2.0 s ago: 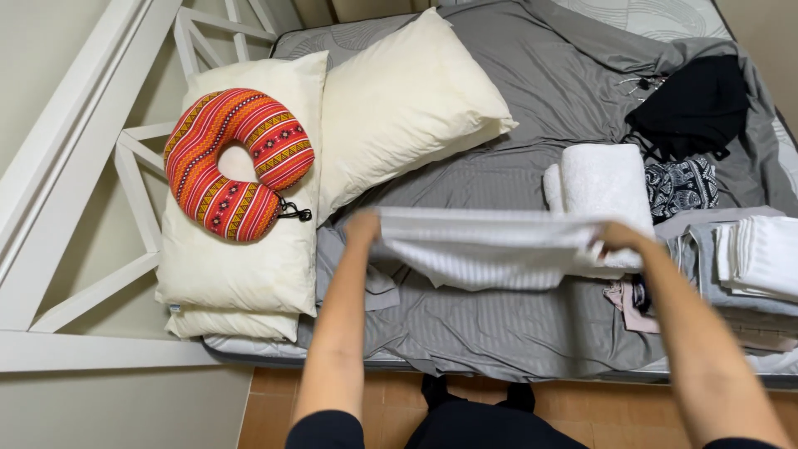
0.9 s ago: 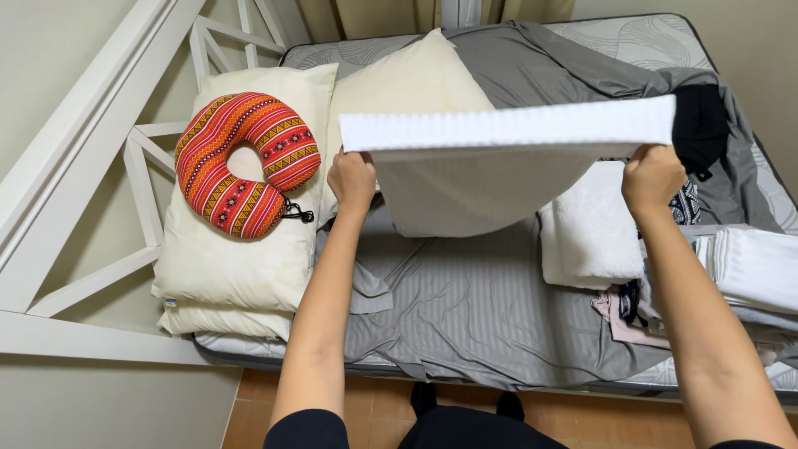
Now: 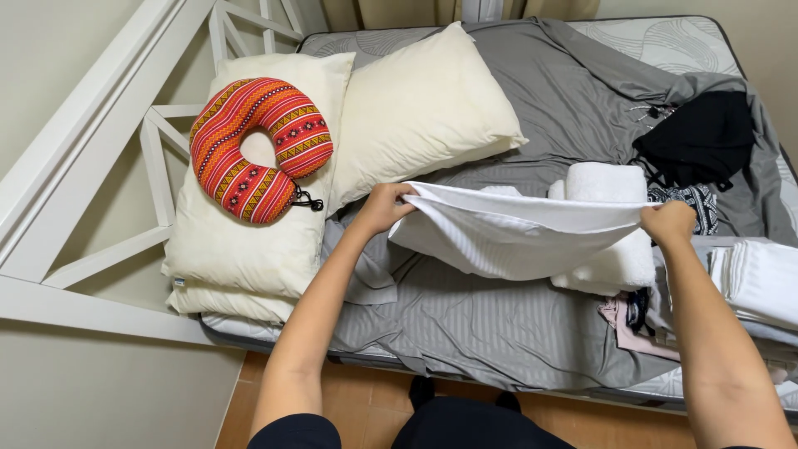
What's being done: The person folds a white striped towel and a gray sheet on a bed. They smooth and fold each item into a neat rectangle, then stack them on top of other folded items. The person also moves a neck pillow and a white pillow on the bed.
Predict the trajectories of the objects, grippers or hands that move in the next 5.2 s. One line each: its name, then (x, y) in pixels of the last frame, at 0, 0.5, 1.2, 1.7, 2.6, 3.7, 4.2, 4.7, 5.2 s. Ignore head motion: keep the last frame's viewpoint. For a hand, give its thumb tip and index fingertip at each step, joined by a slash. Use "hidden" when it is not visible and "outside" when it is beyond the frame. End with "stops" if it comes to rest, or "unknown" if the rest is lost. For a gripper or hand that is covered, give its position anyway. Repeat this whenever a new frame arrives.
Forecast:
white striped towel: (511, 231) (483, 246) (485, 235) (498, 258) (527, 269) (483, 248) (482, 265) (479, 267) (475, 244)
left hand: (416, 206)/(414, 197) (366, 215)/(360, 216) (405, 191)/(402, 193) (490, 221)/(476, 214) (448, 229)/(448, 224) (428, 195)/(421, 195) (478, 201)/(476, 196) (470, 205)/(473, 200) (454, 185)/(461, 178)
right hand: (646, 208)/(651, 213) (608, 213)/(624, 217) (592, 190)/(584, 186) (493, 205)/(489, 209) (556, 205)/(559, 179) (549, 198)/(566, 194) (490, 206)/(490, 203) (484, 220)/(480, 205) (495, 233)/(499, 209)

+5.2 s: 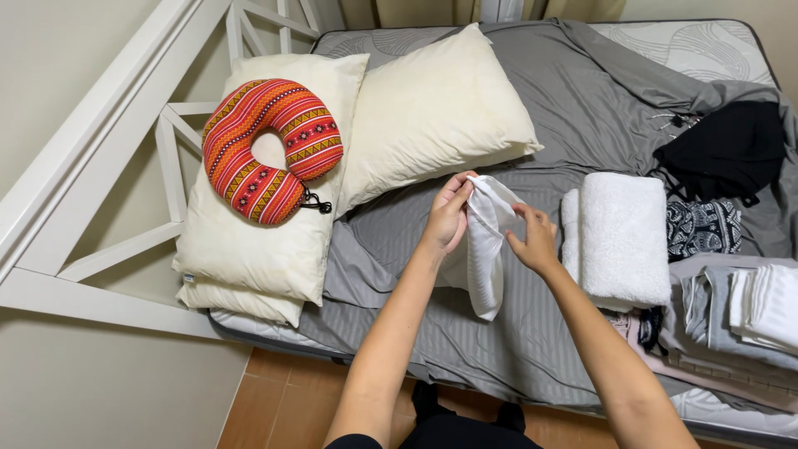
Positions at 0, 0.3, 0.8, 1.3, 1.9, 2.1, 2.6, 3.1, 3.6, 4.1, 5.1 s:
white striped towel: (486, 243) (470, 251) (499, 211) (499, 232) (517, 154) (530, 171) (461, 277) (467, 291) (481, 287) (481, 284) (463, 265)
left hand: (468, 182)/(477, 176) (427, 176)/(433, 170) (374, 156)/(379, 153) (428, 166)/(420, 174) (454, 119)/(446, 121) (444, 182)/(440, 172) (415, 327)/(414, 317) (411, 346)/(413, 338) (414, 256)/(409, 259) (418, 268)/(413, 272) (404, 298)/(390, 300)
right hand: (507, 233)/(513, 208) (539, 244)/(549, 231) (610, 184)/(631, 180) (615, 201)/(643, 194) (689, 130)/(699, 135) (663, 183)/(671, 187) (572, 335)/(579, 335) (559, 340)/(554, 332) (545, 254)/(544, 251) (549, 266)/(552, 263) (529, 289)/(539, 299)

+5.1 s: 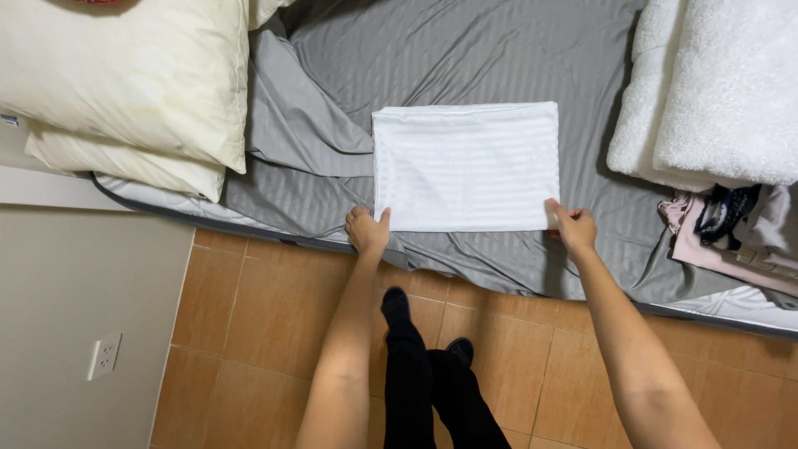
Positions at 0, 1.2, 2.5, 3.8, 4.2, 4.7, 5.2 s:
white striped towel: (466, 168) (457, 166) (518, 129) (488, 163) (479, 163) (482, 165) (489, 157)
left hand: (386, 211)/(369, 213) (430, 209)/(436, 216) (472, 81)/(486, 94) (449, 154)/(441, 163) (450, 149)/(439, 155) (450, 142)/(455, 125) (473, 175)/(456, 161)
right hand: (551, 203)/(562, 216) (429, 223)/(424, 204) (559, 150)/(554, 149) (456, 138)/(460, 112) (506, 130)/(547, 106) (536, 159)/(536, 154) (534, 180)/(525, 168)

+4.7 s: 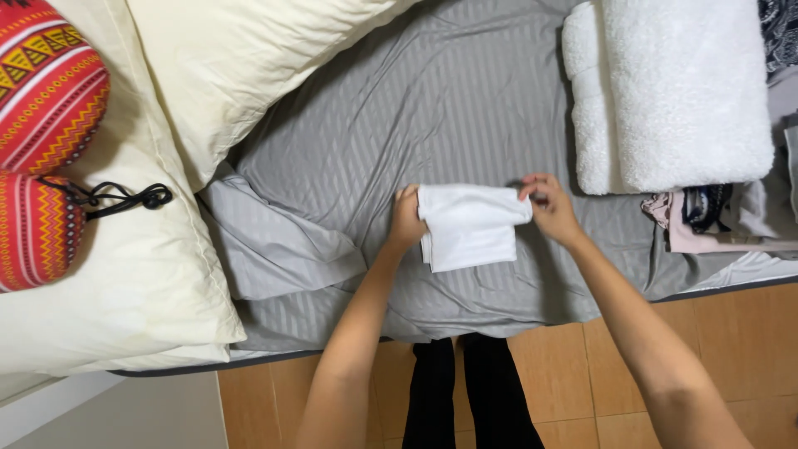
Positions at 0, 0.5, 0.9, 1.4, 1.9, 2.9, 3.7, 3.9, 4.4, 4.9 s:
white striped towel: (471, 224) (475, 207) (481, 185) (486, 180) (558, 127) (569, 245) (394, 264) (397, 261) (510, 290) (485, 299)
left hand: (433, 209)/(432, 194) (465, 229)/(443, 219) (439, 170)/(440, 152) (466, 194)/(447, 190) (493, 141)/(493, 126) (503, 293)/(165, 164) (306, 72)/(360, 57) (303, 81)/(356, 58) (446, 295)/(369, 216) (498, 242)/(429, 200)
right hand: (522, 203)/(521, 199) (526, 220)/(513, 207) (522, 159)/(515, 139) (512, 175)/(516, 180) (632, 130)/(617, 119) (749, 114)/(797, 32) (485, 385)/(494, 234) (471, 295)/(497, 219) (550, 208)/(565, 196) (564, 273)/(629, 160)

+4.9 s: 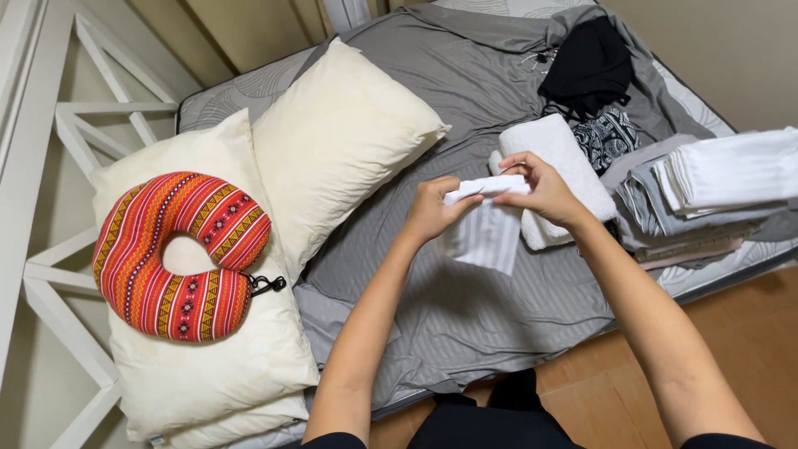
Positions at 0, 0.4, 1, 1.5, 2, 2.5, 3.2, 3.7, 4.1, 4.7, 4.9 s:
white striped towel: (484, 222) (493, 221) (620, 204) (672, 168) (652, 184) (656, 182) (666, 181) (665, 189) (679, 189) (672, 180) (676, 170)
left hand: (480, 199)/(458, 197) (479, 194)/(465, 196) (612, 184)/(612, 171) (627, 148)/(615, 157) (616, 166)/(604, 164) (618, 164)/(606, 161) (620, 168)/(580, 162) (639, 182)/(583, 179) (682, 180)/(610, 178) (651, 176)/(593, 169) (647, 167)/(587, 163)
right hand: (499, 200)/(501, 170) (512, 239)/(507, 219) (646, 220)/(635, 201) (735, 157)/(733, 153) (690, 162)/(699, 144) (694, 159)/(703, 141) (702, 166)/(743, 133) (663, 197)/(676, 163) (677, 194)/(691, 163) (671, 185)/(687, 151) (672, 180)/(694, 143)

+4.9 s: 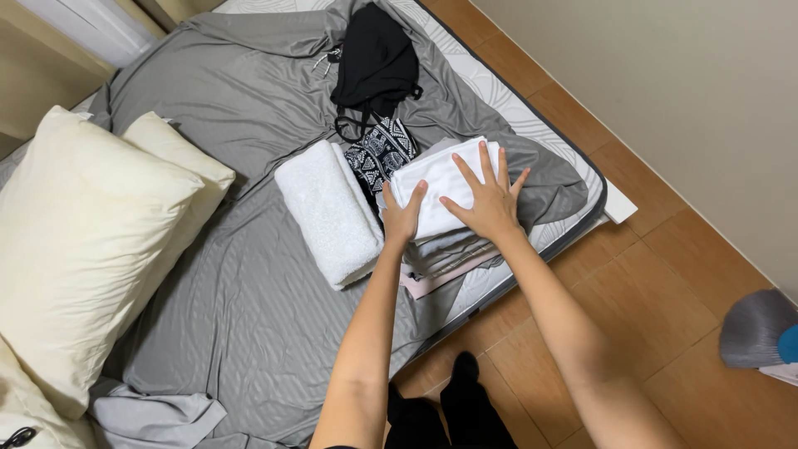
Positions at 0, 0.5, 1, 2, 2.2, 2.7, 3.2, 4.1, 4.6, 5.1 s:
white striped towel: (449, 187) (460, 205) (483, 219) (466, 208) (467, 213) (488, 190) stops
light gray sheet: (152, 418) (152, 418) (152, 418) (152, 418) (152, 418) (152, 418) (152, 418) (181, 372) (159, 260) (200, 269)
left hand: (425, 187)/(384, 184) (447, 211)/(411, 197) (475, 229)/(427, 212) (448, 208)/(394, 193) (444, 209)/(392, 195) (388, 226)/(350, 219) (260, 316)/(226, 321) (244, 379)/(202, 378) (228, 304)/(220, 290) (105, 298)/(101, 292)
right hand: (441, 203)/(454, 157) (442, 201)/(451, 164) (463, 212)/(475, 179) (448, 199)/(465, 155) (448, 201)/(462, 160) (407, 222)/(398, 202) (279, 297)/(264, 287) (214, 334)/(223, 340) (158, 137)/(174, 155) (287, 53)/(297, 59)

